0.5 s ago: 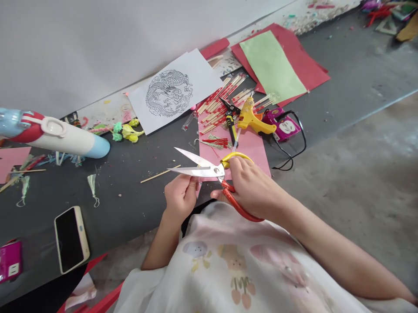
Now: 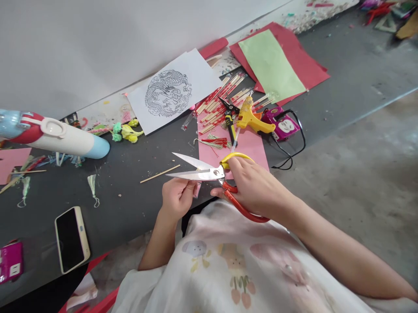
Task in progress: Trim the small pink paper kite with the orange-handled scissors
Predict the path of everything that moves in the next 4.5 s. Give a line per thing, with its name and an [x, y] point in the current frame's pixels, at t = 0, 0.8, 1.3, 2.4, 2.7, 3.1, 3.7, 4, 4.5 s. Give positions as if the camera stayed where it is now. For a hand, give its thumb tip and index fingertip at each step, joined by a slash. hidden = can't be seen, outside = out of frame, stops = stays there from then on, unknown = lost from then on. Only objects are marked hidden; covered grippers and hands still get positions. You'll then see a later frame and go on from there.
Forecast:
left hand: [194, 179]/[194, 197] [195, 179]/[199, 191] [195, 184]/[201, 191] [197, 178]/[198, 193] [198, 179]/[199, 195] [198, 179]/[203, 186] [197, 181]/[202, 191] [197, 182]/[202, 191] [199, 175]/[203, 185]
right hand: [211, 191]/[223, 173] [211, 192]/[223, 173] [213, 193]/[223, 176] [214, 195]/[225, 171] [215, 193]/[226, 175] [217, 186]/[228, 177] [215, 196]/[225, 176] [214, 192]/[224, 177] [216, 183]/[227, 174]

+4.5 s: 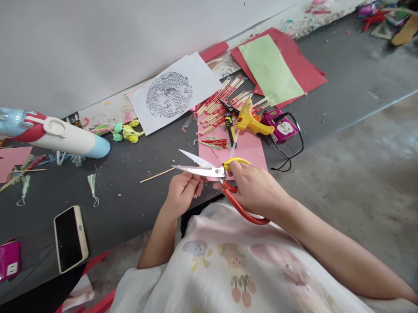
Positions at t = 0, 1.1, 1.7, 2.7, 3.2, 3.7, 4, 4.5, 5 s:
orange and yellow handled scissors: [223, 174] [224, 174] [227, 175] [223, 165] [227, 166] [233, 167] [237, 166] [241, 170] [236, 175]
thin wooden stick: hidden hidden hidden [183, 176] [157, 186] [153, 183] [154, 182] [144, 188] [141, 189]
left hand: [199, 175]/[203, 186] [198, 176]/[202, 182] [202, 172]/[203, 175] [193, 168]/[196, 171] [177, 164]/[176, 170] [177, 159]/[174, 171] [172, 163]/[171, 168] [157, 174]/[161, 172] [157, 173]/[157, 171]
right hand: [215, 183]/[226, 175] [217, 184]/[227, 174] [217, 184]/[236, 184] [217, 173]/[234, 180] [217, 172]/[235, 178] [224, 174]/[241, 179] [229, 175]/[245, 179] [235, 180]/[249, 185] [229, 184]/[245, 188]

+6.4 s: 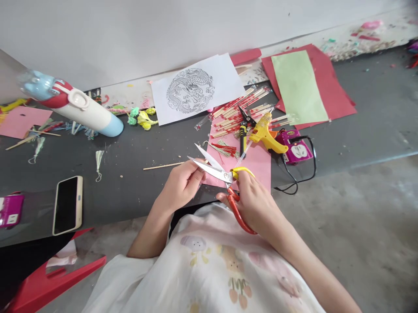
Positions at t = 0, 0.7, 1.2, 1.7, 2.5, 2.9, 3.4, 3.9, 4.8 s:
left hand: [203, 170]/[206, 176] [202, 173]/[201, 184] [202, 173]/[201, 185] [206, 172]/[203, 184] [203, 170]/[202, 182] [205, 172]/[202, 182] [203, 173]/[202, 183] [202, 174]/[202, 182] [203, 173]/[202, 186]
right hand: [218, 193]/[231, 183] [219, 191]/[232, 180] [219, 189]/[233, 179] [221, 186]/[232, 185] [216, 194]/[225, 191] stops

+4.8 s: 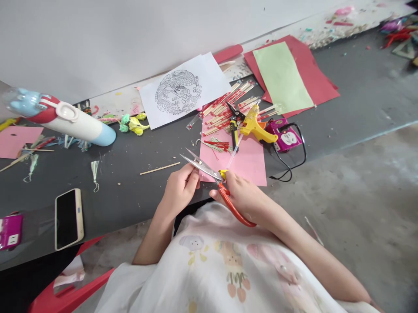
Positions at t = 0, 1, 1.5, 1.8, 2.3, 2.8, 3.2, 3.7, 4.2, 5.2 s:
orange and yellow handled scissors: [219, 178] [221, 177] [218, 177] [218, 176] [211, 179] [210, 179] [211, 178] [211, 178] [213, 177] [216, 178]
left hand: [197, 170]/[198, 183] [195, 171]/[198, 171] [195, 173]/[196, 179] [194, 173]/[196, 178] [189, 177]/[192, 184] [189, 178]/[191, 183] [191, 177]/[193, 186] [192, 176]/[188, 195] [193, 173]/[190, 192] [197, 171]/[197, 185]
right hand: [209, 189]/[219, 183] [209, 182]/[224, 184] [206, 185]/[221, 182] [206, 182]/[221, 181] [200, 190]/[212, 183] [198, 188]/[212, 183] [200, 189]/[214, 183] [200, 192]/[212, 179] [202, 186]/[216, 181] [205, 184]/[220, 183]

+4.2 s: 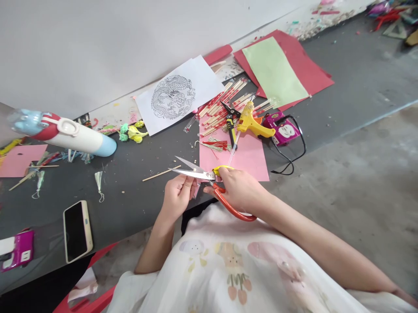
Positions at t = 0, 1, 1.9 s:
left hand: [194, 175]/[192, 193] [197, 172]/[198, 187] [195, 176]/[199, 176]

